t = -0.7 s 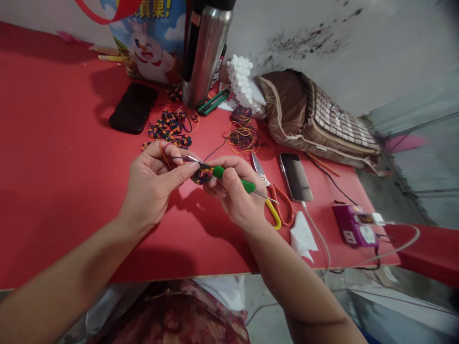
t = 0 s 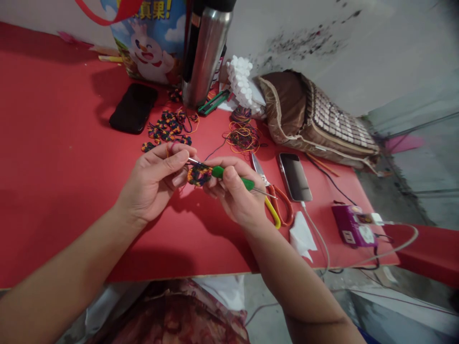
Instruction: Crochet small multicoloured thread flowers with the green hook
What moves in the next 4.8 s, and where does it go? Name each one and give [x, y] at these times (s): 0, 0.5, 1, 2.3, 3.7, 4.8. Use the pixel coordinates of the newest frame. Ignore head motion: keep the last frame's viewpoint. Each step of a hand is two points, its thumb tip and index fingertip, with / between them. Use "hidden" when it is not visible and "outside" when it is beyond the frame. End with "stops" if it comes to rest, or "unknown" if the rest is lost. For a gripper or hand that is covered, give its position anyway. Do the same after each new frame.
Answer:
green-handled crochet hook: [232, 178] [233, 176] [233, 174] [238, 178] [255, 172] [234, 177]
multicoloured crochet flower with working thread: [199, 175] [201, 175] [200, 175] [196, 174] [212, 154] [201, 166]
left hand: [202, 152]/[192, 152] [203, 158]/[196, 162] [194, 160]/[191, 158] [200, 158]/[185, 160] [198, 162]/[192, 180] unknown
right hand: [225, 166]/[207, 165] [229, 163]/[208, 170] [226, 165]/[212, 171] [237, 171]/[209, 165] [259, 158]/[227, 149] [234, 164]/[208, 157]

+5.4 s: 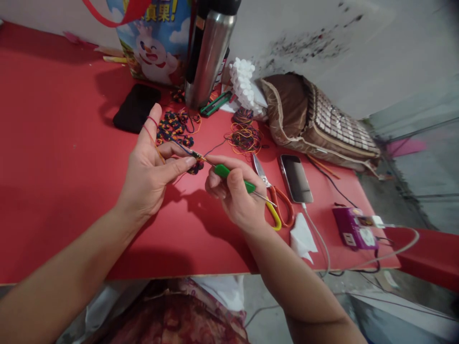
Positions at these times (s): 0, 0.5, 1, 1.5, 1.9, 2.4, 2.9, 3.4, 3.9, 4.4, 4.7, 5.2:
green-handled crochet hook: [233, 178] [233, 179] [232, 178] [234, 180] [233, 180] [233, 176] [231, 178] [228, 174] [233, 172] [231, 172] [231, 172] [244, 171]
multicoloured crochet flower with working thread: [195, 164] [199, 166] [201, 170] [203, 171] [202, 174] [203, 172] [202, 173] [202, 172] [206, 167] [206, 168] [205, 168] [215, 168]
left hand: [203, 157]/[158, 107] [212, 169]/[174, 105] [205, 165]/[170, 108] [206, 165]/[173, 107] [203, 163]/[175, 107] [201, 159]/[171, 108] [203, 163]/[175, 113] [202, 162]/[174, 116] [203, 163]/[177, 117] [202, 164]/[178, 115] [200, 161]/[180, 117] [198, 160]/[191, 178]
right hand: [231, 168]/[206, 160] [230, 171]/[208, 162] [234, 169]/[213, 168] [234, 168]/[210, 161] [235, 166]/[211, 171] [239, 158]/[213, 165] [232, 163]/[211, 165] [232, 157]/[210, 162] [238, 155]/[215, 159] [237, 156]/[214, 158] [237, 156]/[214, 159] [250, 156]/[224, 159]

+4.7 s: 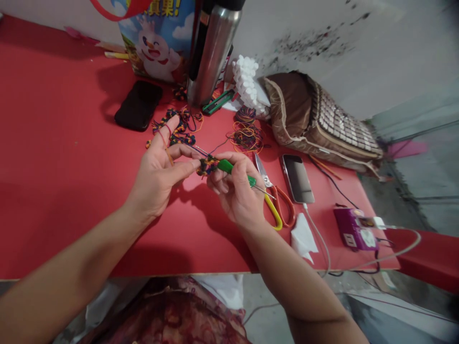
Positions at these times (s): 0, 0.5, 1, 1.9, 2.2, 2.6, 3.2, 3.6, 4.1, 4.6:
green-handled crochet hook: [235, 171] [247, 170] [232, 175] [223, 183] [223, 181] [222, 180] [231, 173] [232, 170] [229, 171] [233, 172]
multicoloured crochet flower with working thread: [208, 166] [218, 167] [206, 170] [203, 166] [201, 163] [198, 163] [207, 170] [207, 165] [204, 168] [197, 161]
left hand: [202, 159]/[183, 115] [201, 158]/[193, 176] [209, 169]/[209, 137] [208, 163]/[191, 130] [204, 158]/[189, 127] [201, 158]/[186, 131] [212, 168]/[201, 144] [207, 161]/[197, 142] [209, 163]/[192, 137] [199, 157]/[184, 132]
right hand: [241, 155]/[217, 158] [254, 154]/[227, 158] [236, 163]/[215, 166] [212, 179]/[208, 161] [212, 174]/[205, 160] [213, 172]/[205, 162] [231, 157]/[209, 164] [234, 153]/[215, 157] [224, 159]/[213, 155] [227, 161]/[216, 157]

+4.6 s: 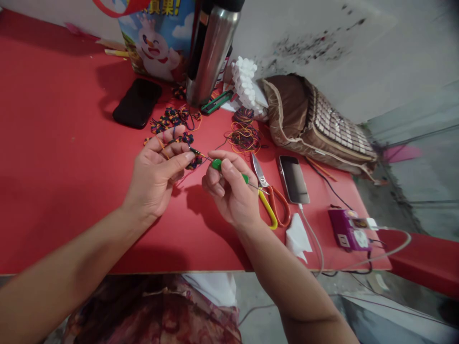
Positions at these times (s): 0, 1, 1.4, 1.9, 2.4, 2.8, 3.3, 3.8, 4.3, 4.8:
green-handled crochet hook: [228, 170] [230, 171] [230, 175] [227, 187] [223, 184] [223, 184] [215, 191] [220, 191] [215, 186] [234, 170]
left hand: [195, 155]/[182, 129] [193, 148]/[182, 128] [196, 146]/[181, 128] [194, 144]/[178, 128] [189, 146]/[177, 132] [190, 145]/[180, 133] [184, 148]/[176, 138] [185, 148]/[180, 136] [185, 148]/[179, 136] [191, 148]/[188, 141]
right hand: [223, 158]/[212, 155] [222, 158]/[212, 158] [218, 163]/[209, 159] [205, 176]/[194, 165] [205, 179]/[195, 159] [206, 179]/[194, 161] [199, 186]/[185, 165] [203, 183]/[187, 163] [201, 184]/[186, 163] [226, 159]/[213, 154]

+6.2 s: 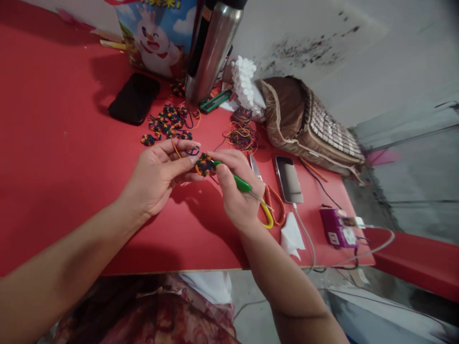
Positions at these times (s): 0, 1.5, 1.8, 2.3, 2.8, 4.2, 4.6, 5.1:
green-handled crochet hook: [232, 178] [233, 181] [233, 180] [230, 170] [235, 174] [233, 170] [233, 167] [230, 170]
left hand: [203, 158]/[196, 146] [213, 165]/[199, 126] [211, 163]/[194, 127] [209, 161]/[192, 123] [208, 158]/[192, 124] [205, 157]/[192, 122] [205, 161]/[198, 133] [209, 159]/[193, 123]
right hand: [219, 166]/[204, 156] [216, 172]/[204, 158] [218, 171]/[210, 158] [227, 162]/[217, 159] [227, 169]/[211, 154] [230, 157]/[217, 159] [230, 154]/[216, 155] [222, 159]/[212, 156]

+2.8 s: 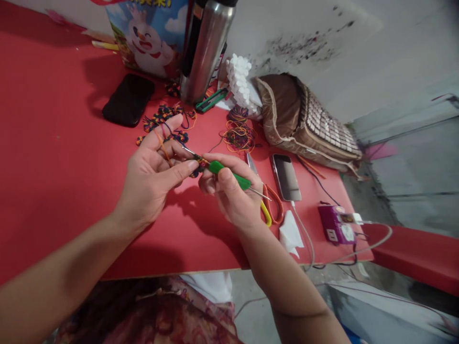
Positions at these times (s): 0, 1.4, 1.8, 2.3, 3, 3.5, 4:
green-handled crochet hook: [229, 175] [227, 171] [227, 168] [225, 171] [224, 169] [222, 171] [219, 167]
left hand: [201, 160]/[184, 126] [199, 159]/[185, 124] [199, 163]/[191, 135] [203, 161]/[186, 124] [203, 164]/[187, 126] [204, 171]/[199, 127] [206, 160]/[187, 121]
right hand: [220, 171]/[205, 155] [223, 159]/[211, 160] [224, 155]/[210, 156] [216, 160]/[206, 157] [228, 156]/[209, 154] [234, 134]/[211, 165] [222, 141]/[208, 154]

